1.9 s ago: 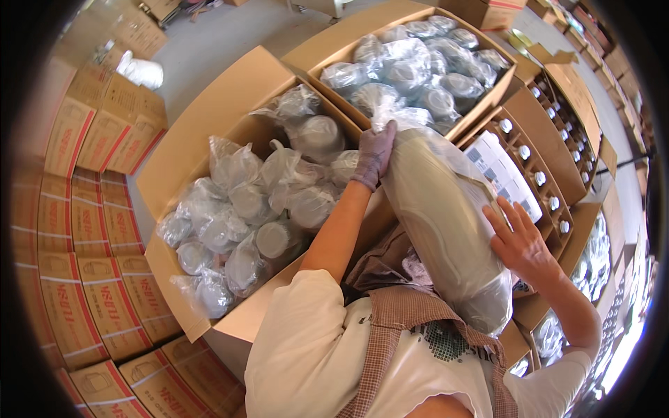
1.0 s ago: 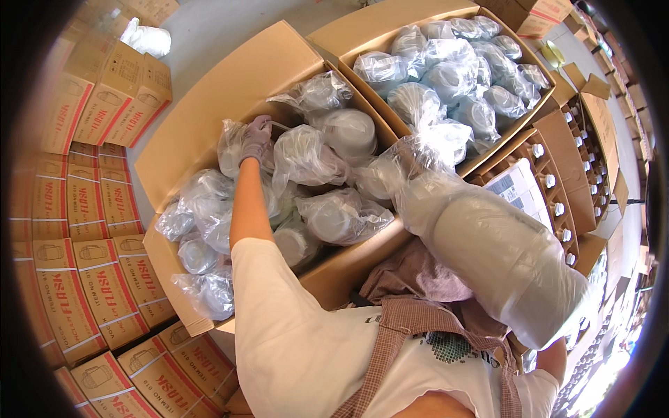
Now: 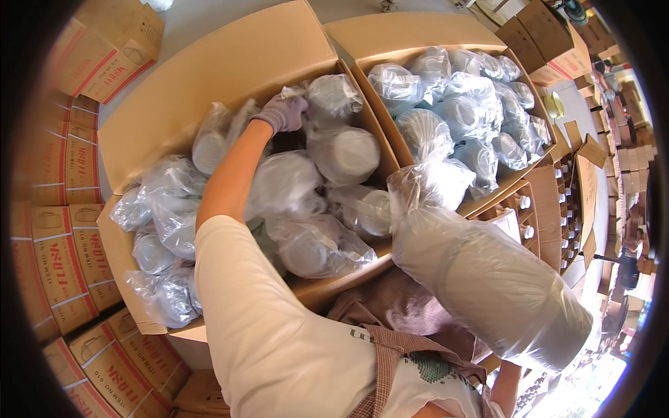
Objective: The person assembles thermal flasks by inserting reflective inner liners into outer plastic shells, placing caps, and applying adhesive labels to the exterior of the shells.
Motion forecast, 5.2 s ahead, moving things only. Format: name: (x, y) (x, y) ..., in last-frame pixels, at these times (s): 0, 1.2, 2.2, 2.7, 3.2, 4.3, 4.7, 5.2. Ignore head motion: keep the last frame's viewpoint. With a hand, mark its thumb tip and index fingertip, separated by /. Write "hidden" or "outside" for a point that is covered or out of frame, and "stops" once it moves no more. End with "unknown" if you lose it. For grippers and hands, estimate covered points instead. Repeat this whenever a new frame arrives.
grey flask shell wrapped in plastic: (491, 282) (302, 120) (316, 106) (307, 113) (302, 102) (265, 137) (299, 118) (290, 126)
grey flask shell wrapped in plastic: (284, 184) (304, 190) (304, 190) (304, 190) (304, 190) (311, 198) (303, 191) (303, 191)
left hand: (295, 118)/(303, 113) (245, 176)/(245, 168) (306, 105)/(304, 69) (301, 116)/(301, 81) (270, 163)/(265, 154) (318, 198)/(311, 179) (295, 126)/(287, 95) (289, 116)/(281, 96)
right hand: (364, 193)/(364, 182) (323, 157)/(321, 151) (298, 140)/(300, 138) (303, 156)/(300, 156) (315, 131)/(316, 130) (295, 167)/(299, 165) (297, 156)/(301, 154) (362, 173)/(367, 171)

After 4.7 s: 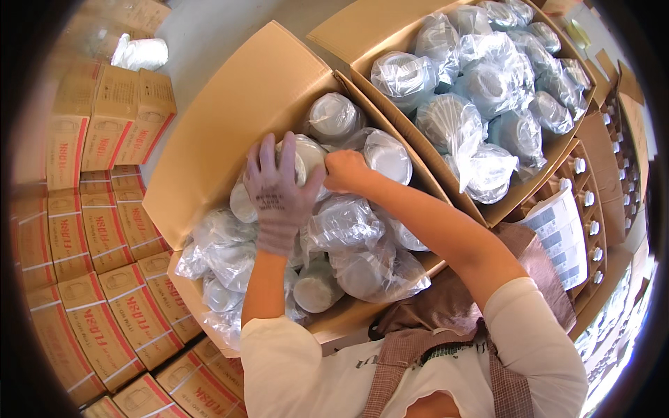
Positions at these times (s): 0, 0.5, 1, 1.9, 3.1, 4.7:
grey flask shell wrapped in plastic: (301, 164) (301, 167) (298, 187) stops
grey flask shell with handle: (334, 117) (334, 117) (330, 120) (556, 384) (548, 345) (555, 363)
clear plastic bag: (334, 117) (334, 117) (330, 120) (547, 389) (527, 392) (525, 384)
left hand: (309, 161)/(288, 134) (308, 141)/(294, 122) (308, 141)/(307, 131) (497, 351)/(507, 356) (608, 276)/(597, 282) (607, 292)/(600, 285)
right hand: (329, 178)/(333, 173) (386, 198)/(390, 195) (518, 289)/(522, 286) (580, 338)/(573, 308) (495, 392)/(497, 394) (535, 315)/(534, 326)

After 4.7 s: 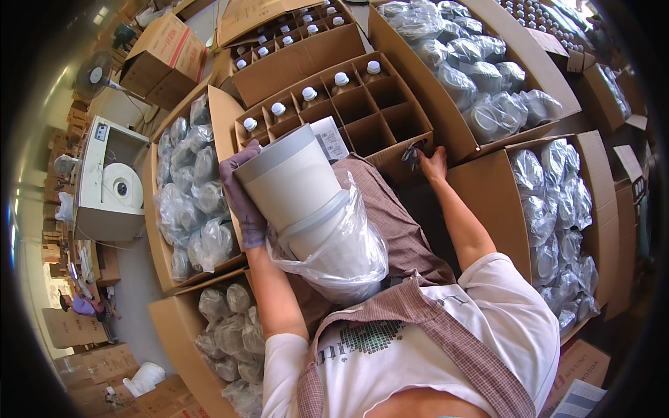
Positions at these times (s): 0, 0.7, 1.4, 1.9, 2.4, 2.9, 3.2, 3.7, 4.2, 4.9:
grey flask shell with handle: (311, 209) (322, 202) (334, 202) (349, 201) (350, 195) (354, 194) (355, 193) (355, 192) (358, 188) (358, 185)
clear plastic bag: (337, 251) (345, 260) (356, 255) (360, 250) (361, 249) (362, 247) (364, 246) (364, 244) stops
small blue and white sticker: hidden (274, 224) (281, 194) (294, 183) (292, 182) (285, 176) (288, 176) (292, 176) (300, 179) (310, 182)
left hand: (233, 159)/(250, 154) (220, 204)/(198, 170) (248, 154)/(239, 171) (258, 146)/(261, 151) (260, 144)/(263, 149) (262, 146)/(264, 152) (258, 143)/(262, 149) (259, 144)/(261, 144) (262, 143)/(262, 139) (265, 141)/(264, 140)
right hand: (418, 151)/(437, 147) (310, 152)/(301, 156) (356, 299)/(372, 283) (309, 181)/(279, 192) (306, 187)/(287, 190) (303, 185)/(293, 187) (304, 185)/(297, 184) (307, 180)/(290, 183) (310, 182)/(302, 182) (320, 179)/(312, 179)

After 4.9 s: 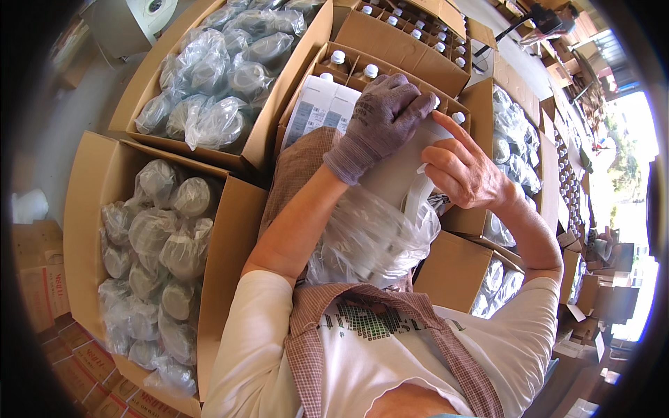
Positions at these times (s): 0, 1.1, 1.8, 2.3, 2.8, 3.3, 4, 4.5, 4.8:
grey flask shell with handle: (389, 188) (395, 187) (396, 184) (402, 174) (420, 148) (410, 121) stops
clear plastic bag: (371, 238) (375, 235) (376, 234) (381, 233) (390, 222) (374, 230) stops
sheet of barcode labels: (321, 109) (321, 109) (321, 109) (321, 109) (321, 109) (339, 115) (413, 63) (400, 58) (405, 59)
small blue and white sticker: (424, 167) (433, 174) (433, 182) (454, 202) hidden hidden hidden hidden hidden
left hand: (421, 101)/(421, 100) (420, 104)/(425, 98) (419, 98)/(414, 108) (386, 86)/(395, 101) (414, 115)/(427, 103) (311, 98)/(296, 82) (383, 52)/(379, 54) (408, 48)/(413, 52) (409, 53)/(419, 58)
right hand: (431, 172)/(435, 169) (444, 178)/(447, 179) (445, 191)/(448, 192) (456, 201)/(457, 202) (437, 221)/(450, 223) (378, 119)/(389, 101) (436, 64)/(444, 48) (411, 79)/(410, 60) (411, 80)/(411, 66)

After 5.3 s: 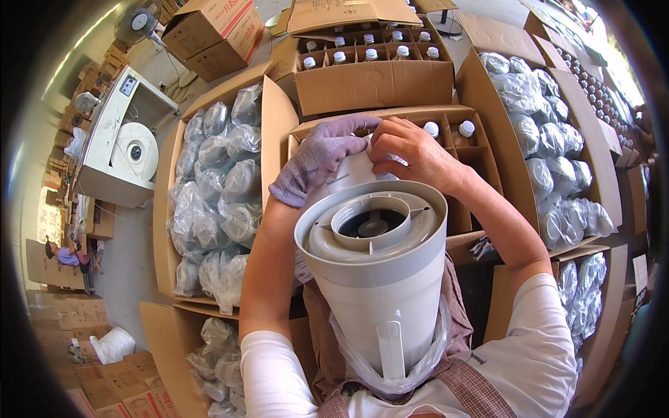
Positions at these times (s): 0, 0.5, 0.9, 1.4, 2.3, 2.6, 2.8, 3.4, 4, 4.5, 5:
sheet of barcode labels: (353, 170) (355, 170) (356, 168) (362, 168) (361, 170) (380, 162) (387, 158) (380, 163) (375, 161) (371, 164) (369, 166)
left hand: (362, 144)/(381, 127) (367, 140)/(384, 129) (361, 138)/(375, 121) (371, 147)/(382, 125) (363, 147)/(380, 125) (363, 155)/(376, 124) (353, 157)/(368, 121) (370, 144)/(382, 126) (373, 141)/(387, 132) (371, 143)/(383, 136) (375, 141)/(386, 140)
right hand: (377, 172)/(382, 159) (379, 175)/(382, 163) (377, 167)/(378, 152) (378, 173)/(388, 159) (382, 177)/(388, 165) (400, 156)/(408, 139) (405, 156)/(404, 131) (394, 163)/(392, 152) (399, 161)/(401, 159) (394, 171)/(396, 160) (399, 173)/(393, 162)

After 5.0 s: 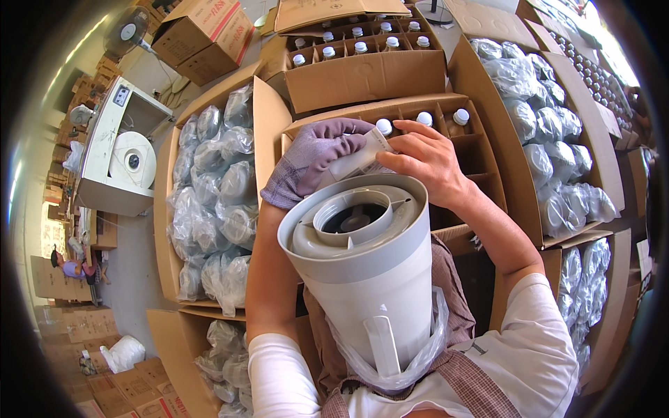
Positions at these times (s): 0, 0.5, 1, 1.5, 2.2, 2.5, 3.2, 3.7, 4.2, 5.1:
grey flask shell with handle: (367, 278) (367, 278) (369, 283) (380, 294) (384, 297) (384, 297) (384, 291) (384, 293) (383, 291) (381, 288)
clear plastic bag: (385, 377) (385, 377) (390, 374) (391, 353) stops
sheet of barcode labels: (355, 162) (359, 161) (402, 186) stops
blue and white barcode label: (371, 152) (372, 148) (428, 130) (379, 281) (374, 273) (375, 270) (375, 265) (374, 267) (374, 268) (371, 261)
left hand: (362, 136)/(374, 134) (362, 126)/(371, 125) (226, 190)/(305, 167) (297, 254)/(313, 202) (359, 283)/(322, 205) (361, 280)/(322, 205) (367, 264)/(322, 204) (367, 267)/(319, 207) (365, 277)/(312, 208) (373, 270)/(310, 205)
right hand: (389, 167)/(381, 156) (391, 167)/(388, 159) (450, 127)/(455, 120) (408, 270)/(422, 240) (397, 257)/(409, 231) (397, 256)/(409, 230) (396, 255)/(408, 232) (397, 254)/(417, 234) (369, 270)/(426, 199) (378, 258)/(410, 194)

